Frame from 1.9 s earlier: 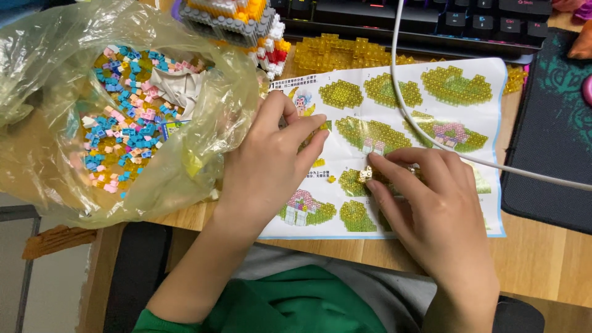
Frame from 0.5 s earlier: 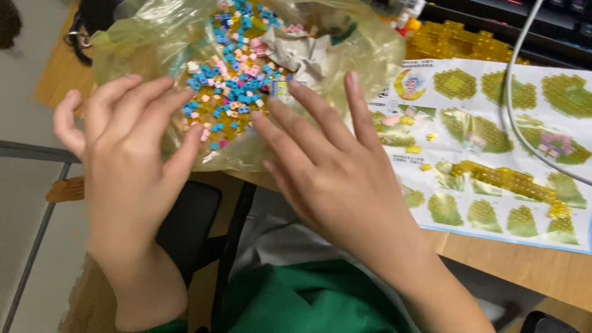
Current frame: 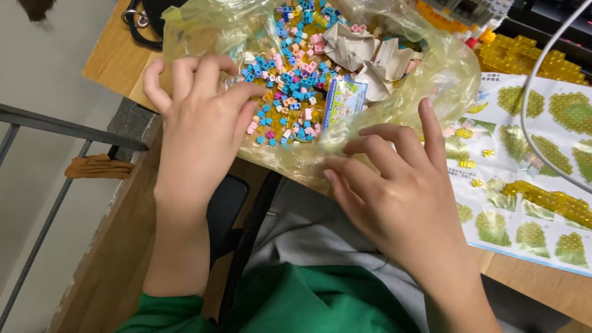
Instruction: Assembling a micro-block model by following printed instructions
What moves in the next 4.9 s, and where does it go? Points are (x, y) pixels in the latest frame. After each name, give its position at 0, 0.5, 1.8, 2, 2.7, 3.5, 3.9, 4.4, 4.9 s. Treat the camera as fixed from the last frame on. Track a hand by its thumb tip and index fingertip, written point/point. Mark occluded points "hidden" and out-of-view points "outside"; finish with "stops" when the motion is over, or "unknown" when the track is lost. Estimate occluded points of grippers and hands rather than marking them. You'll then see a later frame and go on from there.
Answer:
long translucent yellow block assembly: (553, 201) (553, 201) (553, 201) (564, 212) (553, 214) (557, 215) (554, 214) (547, 212) (547, 212)
yellow plastic bag of micro-blocks: (310, 83) (336, 87) stops
small translucent yellow brick: hidden (405, 173) (505, 210) (506, 213) (508, 219) (515, 223) (507, 223) stops
left hand: (262, 106)/(260, 92) (394, 173)/(402, 161) (507, 214)/(499, 201) (499, 205)/(505, 205) (507, 214)/(508, 210) (509, 220)/(532, 210) (516, 228)/(503, 218) (508, 224)/(497, 219) (495, 217)/(501, 219)
right hand: (329, 169)/(335, 164) (455, 220)/(464, 198) (548, 221)/(559, 213) (527, 226)/(539, 213) (508, 225)/(523, 223) (517, 228)/(524, 220) (514, 228)/(522, 221) (508, 227)/(514, 220) (509, 226)/(515, 219)

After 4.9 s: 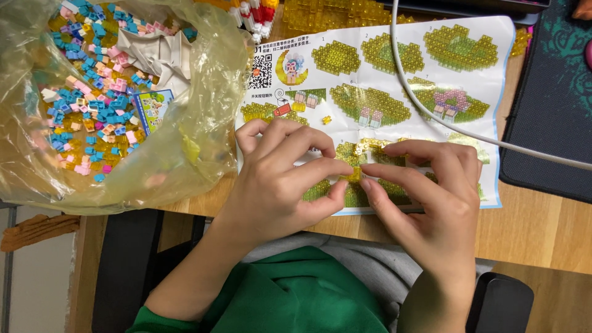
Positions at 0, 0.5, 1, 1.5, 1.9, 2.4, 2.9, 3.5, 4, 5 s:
long translucent yellow block assembly: (390, 151) (389, 150) (389, 151) (390, 151) (386, 153) (382, 166) (384, 201) (385, 203) (382, 201) (373, 187)
small translucent yellow brick: (354, 174) (353, 172) (352, 172) (353, 172) (352, 164) (351, 162) (350, 162) (351, 159) (351, 159) hidden
left hand: (344, 172)/(345, 174) (357, 174)/(344, 168) (356, 174)/(345, 168) (355, 173)/(344, 169) (355, 170)/(341, 165) (338, 159)/(340, 163) (347, 158)/(341, 162) (347, 155)/(342, 165) (349, 157)/(341, 165) (351, 161)/(340, 173)
right hand: (366, 175)/(366, 167) (365, 178)/(360, 163) (361, 178)/(361, 165) (362, 174)/(362, 164) (373, 155)/(374, 139) (367, 165)/(362, 150) (365, 165)/(363, 154) (367, 163)/(362, 155) (367, 161)/(361, 155) (358, 175)/(361, 154)

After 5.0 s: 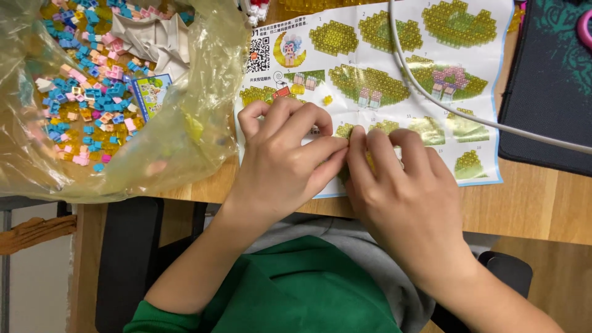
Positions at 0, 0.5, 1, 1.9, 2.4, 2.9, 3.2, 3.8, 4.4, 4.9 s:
long translucent yellow block assembly: (371, 163) (392, 140) (405, 119) (408, 114) (405, 115) (403, 114) (402, 114) (411, 117) (416, 126) (414, 127)
yellow plastic bag of micro-blocks: (106, 91) (106, 91) (106, 91) (106, 91) (101, 81) (94, 79) (92, 79) (119, 83) stops
tiny yellow brick: hidden hidden (330, 133) (330, 133) (330, 133) (330, 133) (330, 133) (353, 147) (357, 140) (362, 134)
left hand: (349, 138)/(338, 151) (359, 148)/(343, 142) (336, 140)/(333, 135) (320, 147)/(313, 123) (318, 110)/(312, 94) (272, 127)/(266, 102) (284, 127)/(286, 111) (341, 152)/(359, 142) (354, 139)/(352, 138) (352, 124)/(357, 131)
right hand: (356, 153)/(359, 131) (387, 145)/(372, 100) (394, 124)/(369, 104) (394, 122)/(374, 102) (391, 121)/(374, 102) (392, 121)/(373, 100) (391, 122)/(373, 102) (398, 124)/(378, 109) (378, 152)/(376, 119) (377, 150)/(381, 118)

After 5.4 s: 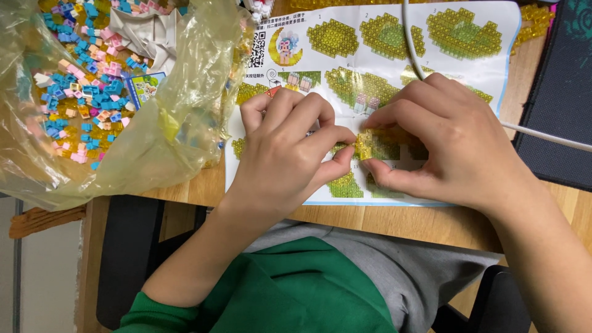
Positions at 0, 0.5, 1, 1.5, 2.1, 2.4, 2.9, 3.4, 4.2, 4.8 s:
long translucent yellow block assembly: (407, 137) (403, 139) (411, 132) (409, 135) (401, 135) (397, 133) (394, 132) (393, 131) (392, 136) (385, 131)
white cable: (422, 77) (422, 77) (422, 77) (422, 77) (422, 77) (422, 77) (422, 77) (422, 77) (508, 35) (415, 73)
left hand: (348, 135)/(345, 142) (350, 140)/(344, 145) (318, 133)/(314, 131) (333, 143)/(331, 128) (335, 139)/(332, 142) (328, 137)/(327, 135) (306, 134)/(323, 109) (322, 140)/(327, 135) (318, 138)/(320, 137) (317, 138)/(320, 133)
right hand: (368, 158)/(368, 128) (367, 165)/(369, 132) (370, 157)/(376, 120) (378, 161)/(381, 117) (408, 148)/(415, 126) (403, 144)/(408, 122) (403, 146)/(410, 124) (403, 144)/(410, 121) (497, 70)/(513, 52) (382, 126)/(372, 82)

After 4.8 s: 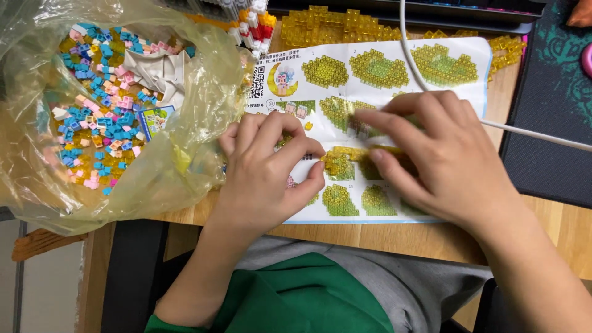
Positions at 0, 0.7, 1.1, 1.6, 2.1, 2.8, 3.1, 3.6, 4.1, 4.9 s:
long translucent yellow block assembly: (377, 154) (372, 153) (363, 156) (352, 160) (340, 164) stops
yellow plastic bag of micro-blocks: (114, 116) (114, 116) (114, 116) (114, 116) (130, 108) (118, 113) (107, 119) outside (116, 122) (115, 122)
left hand: (314, 162)/(317, 158) (268, 200)/(266, 160) (159, 248)/(164, 244) (60, 212)/(53, 204) (111, 239)/(116, 222) (97, 252)/(110, 244) (97, 251)/(111, 236) (16, 234)/(19, 231) (41, 177)/(33, 165) (67, 163)/(77, 157)
right hand: (374, 151)/(362, 111) (361, 164)/(346, 123) (297, 131)/(297, 118) (282, 127)/(290, 118) (110, 210)/(98, 185) (110, 183)/(122, 178) (101, 185)/(102, 180) (93, 217)/(90, 194) (334, 109)/(327, 109) (398, 139)/(387, 121)

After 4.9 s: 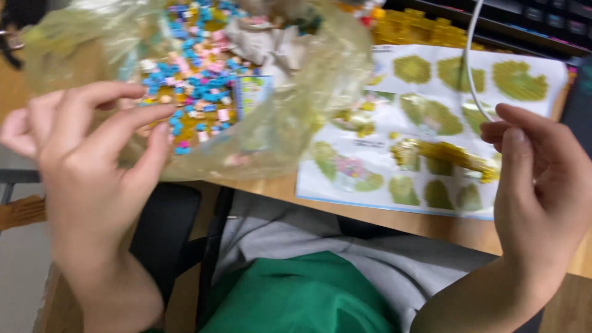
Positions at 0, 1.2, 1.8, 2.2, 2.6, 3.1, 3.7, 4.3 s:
long translucent yellow block assembly: (447, 154) (453, 161) (441, 173) (435, 172) (436, 170) (446, 175) (427, 175) (427, 175)
yellow plastic bag of micro-blocks: (208, 79) (189, 89) stops
left hand: (153, 115)/(167, 110) (146, 123)/(151, 109) unknown
right hand: (513, 129)/(497, 111) (469, 173)/(473, 152) (449, 184)/(454, 162) (446, 183)/(455, 160) (466, 179)/(464, 158) (531, 170)/(515, 142) (562, 200)/(560, 186) (467, 199)/(458, 196)

